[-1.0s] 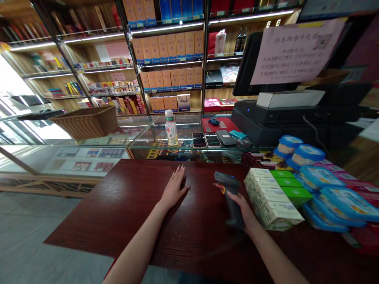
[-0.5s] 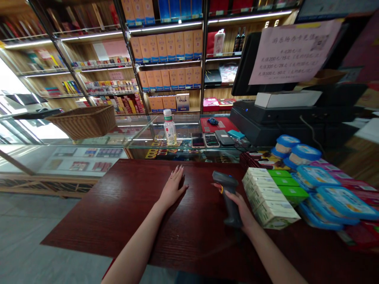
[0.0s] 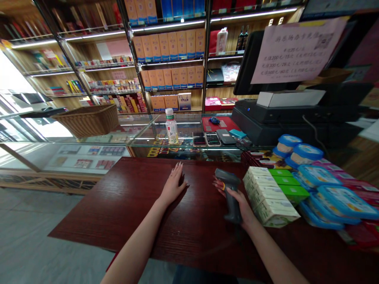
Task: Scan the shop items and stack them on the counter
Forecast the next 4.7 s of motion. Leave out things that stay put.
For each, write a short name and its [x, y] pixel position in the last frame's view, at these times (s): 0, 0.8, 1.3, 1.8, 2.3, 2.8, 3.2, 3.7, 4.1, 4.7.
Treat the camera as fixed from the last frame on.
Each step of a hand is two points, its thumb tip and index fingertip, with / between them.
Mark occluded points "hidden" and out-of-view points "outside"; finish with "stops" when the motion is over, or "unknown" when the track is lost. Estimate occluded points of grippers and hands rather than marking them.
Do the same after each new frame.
gray handheld barcode scanner: [230, 192] [288, 246] outside [235, 220] [227, 216] stops
small white drink carton: [281, 215] [281, 215] [284, 255] [194, 190] [188, 186] [198, 185] [191, 178] [190, 180] [184, 180] [179, 176]
left hand: [186, 182]/[185, 164] [253, 209]/[260, 188] [252, 231]/[267, 217] [185, 189]/[185, 178] [184, 172]/[183, 168] [197, 183]/[197, 166] [188, 170]/[185, 164] [190, 174]/[182, 161] [179, 176]/[180, 167] [177, 175]/[175, 166]
right hand: [226, 186]/[219, 181] [274, 249]/[269, 242] outside [227, 220]/[223, 217] [222, 216]/[216, 214] stops

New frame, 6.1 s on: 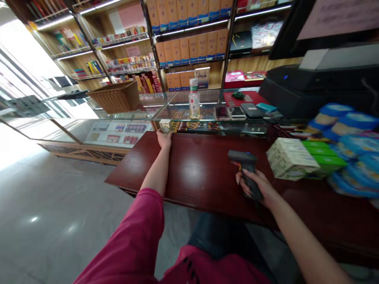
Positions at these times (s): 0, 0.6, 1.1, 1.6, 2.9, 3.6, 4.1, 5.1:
gray handheld barcode scanner: [247, 168] [335, 210] [351, 209] [247, 163] [239, 167] stops
small white drink carton: [296, 164] [296, 164] [271, 173] [206, 148] [206, 143] [204, 145] [200, 145] [163, 135]
left hand: [171, 133]/[160, 130] [291, 169]/[304, 147] [256, 172]/[269, 161] [201, 149]/[197, 137] [207, 143]/[201, 139] [195, 144]/[196, 142] [202, 148]/[198, 141] [168, 140]/[160, 135]
right hand: [241, 171]/[234, 166] [323, 212]/[313, 203] [338, 213]/[324, 199] [243, 166]/[235, 162] [234, 172]/[231, 170] [235, 171]/[230, 167] stops

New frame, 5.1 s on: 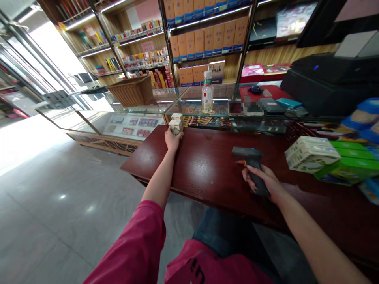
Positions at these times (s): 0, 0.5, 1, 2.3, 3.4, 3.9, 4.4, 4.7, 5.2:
gray handheld barcode scanner: [252, 163] [251, 164] [328, 185] [258, 164] [259, 165] [262, 164] stops
small white drink carton: [314, 158] [314, 158] [314, 158] [215, 140] [218, 143] [218, 142] [218, 142] [223, 145] [219, 146]
left hand: [180, 134]/[173, 128] [180, 130]/[168, 125] [238, 149]/[239, 127] [210, 138]/[207, 131] [211, 139]/[207, 139] [216, 141]/[213, 128] [216, 141]/[213, 132] [219, 144]/[217, 136] [224, 150]/[215, 130]
right hand: [246, 167]/[240, 164] [246, 166]/[242, 164] [301, 185]/[307, 179] [251, 167]/[247, 163] [249, 169]/[247, 166] [252, 168]/[248, 163] stops

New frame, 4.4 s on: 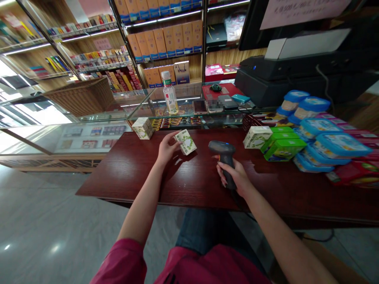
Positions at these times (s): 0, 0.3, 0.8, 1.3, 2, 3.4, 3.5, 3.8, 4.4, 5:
gray handheld barcode scanner: [225, 158] [224, 158] [224, 159] [226, 159] [224, 159] [279, 168] [262, 162] [225, 153] stops
small white drink carton: [185, 142] [189, 145] [185, 147] [172, 144] [139, 133] stops
small white drink carton: [257, 137] [257, 137] [257, 137] [257, 137] [257, 137] [231, 140] [212, 140] [188, 142] [203, 150] [193, 134]
left hand: [183, 142]/[180, 132] [186, 145]/[184, 137] [192, 149]/[181, 131] [178, 145]/[166, 141] [145, 135]/[130, 132] [223, 138]/[224, 129] [204, 139]/[204, 130] [185, 140]/[185, 130] [199, 151]/[200, 134] [192, 138]/[194, 137]
right hand: [217, 162]/[215, 157] [216, 163]/[215, 158] [217, 163]/[216, 158] [217, 163]/[216, 159] [216, 163]/[216, 160] [269, 171]/[264, 164] [253, 166]/[249, 160] [221, 158]/[216, 154] [217, 161]/[216, 158] [219, 161]/[215, 155]

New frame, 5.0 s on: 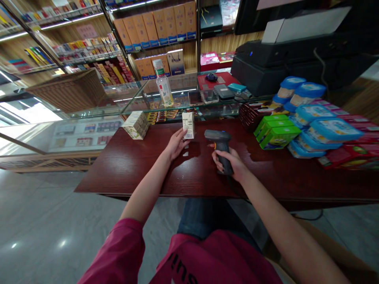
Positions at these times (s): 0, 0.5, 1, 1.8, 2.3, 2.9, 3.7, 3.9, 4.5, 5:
gray handheld barcode scanner: [221, 146] [215, 150] [218, 149] [217, 150] [217, 150] [217, 152] [299, 157] [309, 163] [263, 155] [218, 152]
small white drink carton: [188, 125] [185, 128] [186, 130] [178, 131] [174, 130] [130, 137] [129, 134] stops
bright green snack box: [280, 136] [280, 136] [280, 136] [280, 136] [280, 136] [280, 136] [280, 136] [280, 136] [218, 134] [182, 138]
left hand: [188, 130]/[190, 129] [187, 130]/[187, 130] [186, 138]/[184, 129] [179, 138]/[175, 130] [180, 135]/[169, 130] [137, 140]/[126, 135] [219, 137]/[217, 114] [271, 141]/[285, 117] [210, 138]/[210, 124] [176, 144]/[177, 137]
right hand: [215, 151]/[211, 146] [209, 156]/[208, 153] [211, 155]/[209, 150] [210, 156]/[208, 151] [209, 157]/[208, 151] [209, 158]/[208, 152] [278, 160]/[281, 153] [292, 161]/[294, 155] [253, 160]/[251, 153] [213, 157]/[211, 154]

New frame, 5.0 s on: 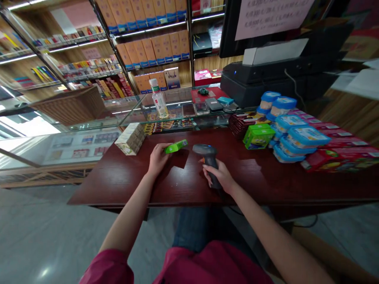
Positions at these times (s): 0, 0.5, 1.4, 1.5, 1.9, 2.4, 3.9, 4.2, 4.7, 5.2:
gray handheld barcode scanner: [208, 159] [211, 159] [210, 161] [210, 161] [209, 163] [210, 162] [252, 157] [216, 157] stops
bright green snack box: [176, 147] [176, 146] [167, 150] [157, 155] [115, 163] hidden [123, 152] stops
bright green snack box: [260, 137] [260, 137] [260, 137] [260, 137] [260, 137] [260, 137] [203, 144] [186, 146] [179, 143] [170, 146]
left hand: [171, 153]/[171, 146] [172, 151]/[169, 143] [173, 152]/[165, 143] [163, 156]/[153, 146] [125, 164]/[105, 154] unknown
right hand: [203, 164]/[202, 161] [204, 165]/[204, 162] [202, 167]/[203, 162] [202, 167]/[203, 163] [201, 170]/[201, 165] [202, 169]/[201, 164] [243, 162]/[241, 157] [209, 163]/[209, 159] stops

